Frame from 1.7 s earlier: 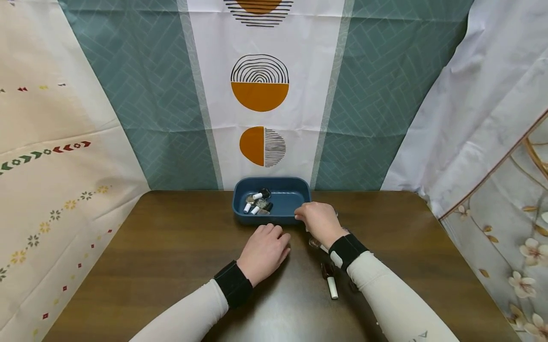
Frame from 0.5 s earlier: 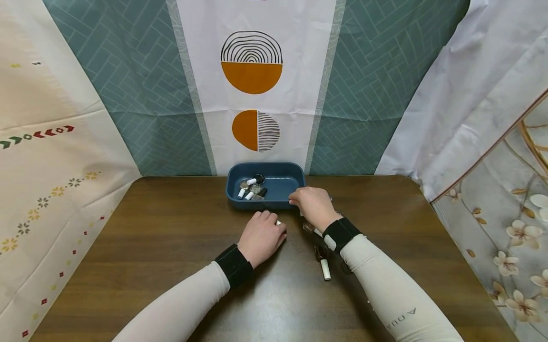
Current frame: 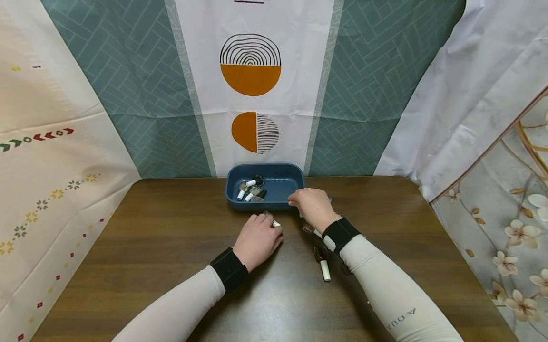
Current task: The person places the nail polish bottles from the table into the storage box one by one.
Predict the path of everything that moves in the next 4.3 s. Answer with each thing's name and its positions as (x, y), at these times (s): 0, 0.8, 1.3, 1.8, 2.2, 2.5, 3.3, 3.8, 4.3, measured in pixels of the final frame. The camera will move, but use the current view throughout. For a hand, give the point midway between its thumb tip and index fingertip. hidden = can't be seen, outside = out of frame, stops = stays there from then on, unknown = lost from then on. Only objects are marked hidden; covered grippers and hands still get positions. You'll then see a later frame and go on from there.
left hand: (278, 236) (278, 229) (274, 232) (268, 230) (258, 226) stops

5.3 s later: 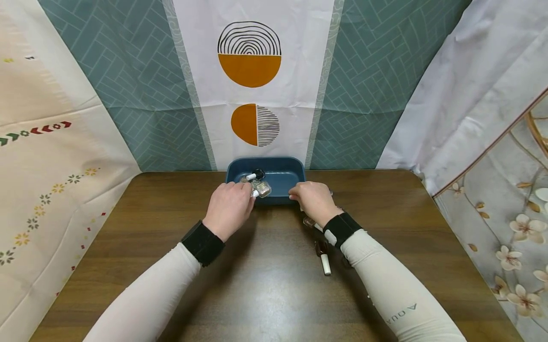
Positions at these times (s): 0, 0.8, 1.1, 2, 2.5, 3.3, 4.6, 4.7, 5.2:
clear glitter nail polish bottle with white cap: (261, 190) (260, 174) (263, 173) (266, 176) stops
left hand: (247, 197) (247, 181) (250, 178) (254, 179) (254, 182) (255, 182) (252, 185) (253, 188) (253, 192)

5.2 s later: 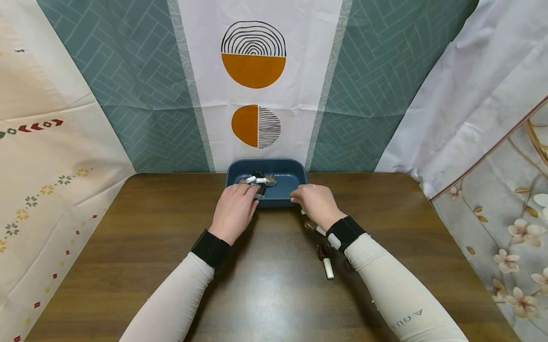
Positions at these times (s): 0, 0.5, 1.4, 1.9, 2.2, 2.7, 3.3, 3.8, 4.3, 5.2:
right hand: (288, 199) (288, 199) (289, 199) (289, 200) (288, 201) (287, 200) (297, 202) (313, 210) (330, 221) (361, 245)

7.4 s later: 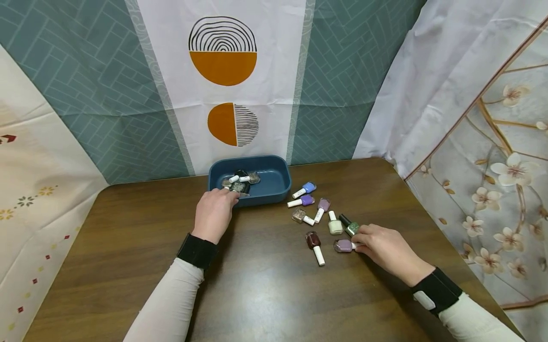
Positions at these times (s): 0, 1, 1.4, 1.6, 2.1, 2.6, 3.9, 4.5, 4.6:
mauve nail polish bottle with white cap: (346, 246) (332, 227) (322, 217) (319, 215) (312, 211) (300, 198) (276, 180) (265, 183) (264, 183)
right hand: (353, 248) (338, 228) (328, 219) (326, 217) (320, 212) (307, 201) (282, 183) (270, 184) (269, 184)

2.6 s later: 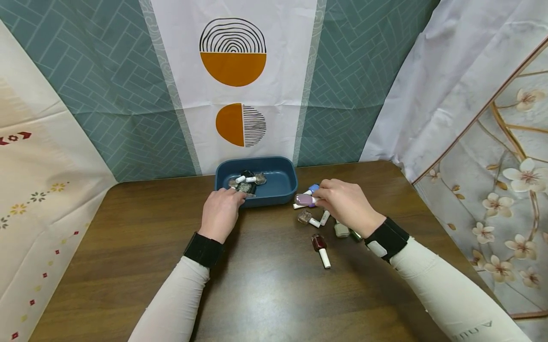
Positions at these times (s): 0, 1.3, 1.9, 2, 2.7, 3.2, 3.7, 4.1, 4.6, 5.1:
mauve nail polish bottle with white cap: (307, 199) (283, 181) (272, 183) (271, 184) (266, 188) stops
right hand: (313, 202) (288, 184) (277, 185) (276, 185) (271, 188) stops

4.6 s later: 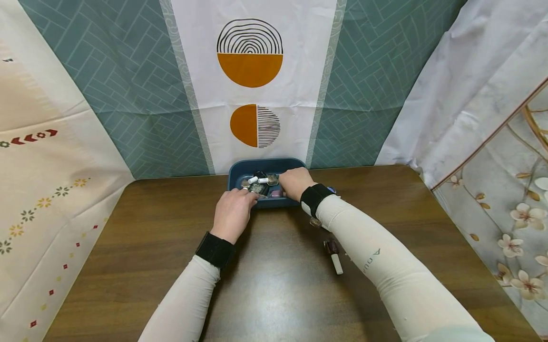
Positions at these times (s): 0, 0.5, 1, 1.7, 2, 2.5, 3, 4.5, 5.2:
right hand: (284, 193) (284, 193) (277, 188) (277, 184) (281, 185) (292, 191) unknown

